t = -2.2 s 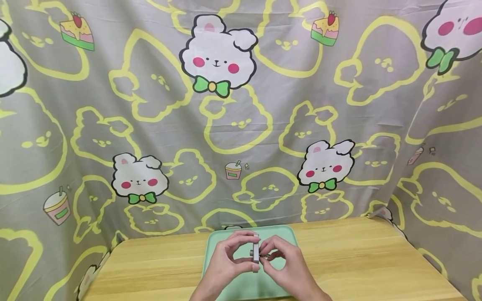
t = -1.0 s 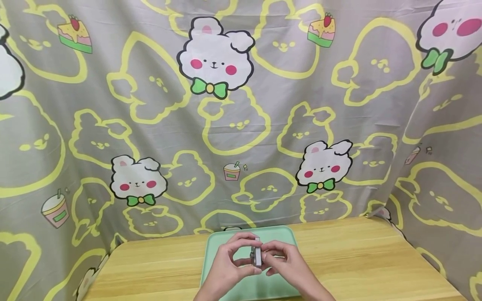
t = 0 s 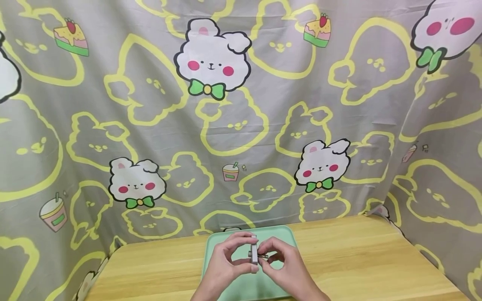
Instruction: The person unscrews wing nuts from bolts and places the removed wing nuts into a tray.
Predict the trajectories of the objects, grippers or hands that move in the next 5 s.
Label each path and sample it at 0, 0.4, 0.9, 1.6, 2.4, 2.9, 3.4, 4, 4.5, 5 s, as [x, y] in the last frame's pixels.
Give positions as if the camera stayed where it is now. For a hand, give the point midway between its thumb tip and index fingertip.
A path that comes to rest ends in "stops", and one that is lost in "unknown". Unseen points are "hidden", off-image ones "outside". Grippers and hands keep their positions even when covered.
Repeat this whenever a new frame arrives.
right hand: [258, 259] [257, 260] [259, 250] [259, 256] [258, 261] [259, 254] [258, 252] [260, 254] [257, 258] [258, 249]

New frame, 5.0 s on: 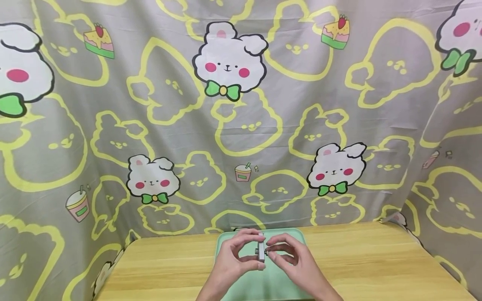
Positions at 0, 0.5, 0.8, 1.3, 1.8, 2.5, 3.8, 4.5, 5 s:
right hand: [269, 250] [270, 254] [271, 254] [269, 256] [269, 259] [270, 248] [267, 260] [269, 250] [270, 253]

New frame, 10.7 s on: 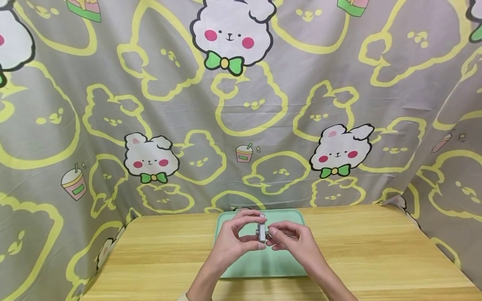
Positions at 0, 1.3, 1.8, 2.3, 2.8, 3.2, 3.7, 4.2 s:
right hand: [270, 230] [268, 242] [272, 227] [268, 232] [268, 236] [267, 241] [270, 228] [269, 233]

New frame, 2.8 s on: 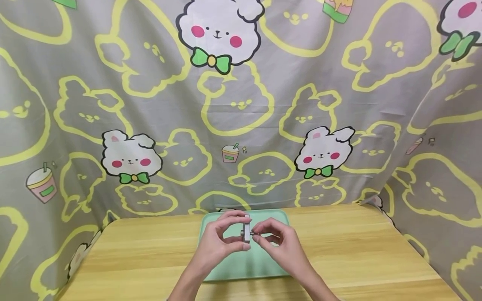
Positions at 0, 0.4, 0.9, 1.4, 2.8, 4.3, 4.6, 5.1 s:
right hand: [255, 237] [253, 242] [256, 229] [255, 234] [259, 228] [253, 240] [259, 229] [255, 234]

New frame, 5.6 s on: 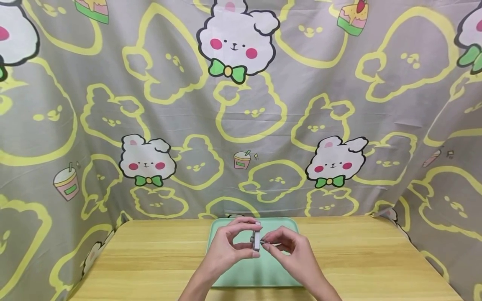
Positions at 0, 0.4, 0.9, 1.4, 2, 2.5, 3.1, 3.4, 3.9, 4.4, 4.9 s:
right hand: [265, 246] [264, 252] [268, 235] [265, 240] [264, 243] [263, 248] [266, 236] [264, 241] [265, 243] stops

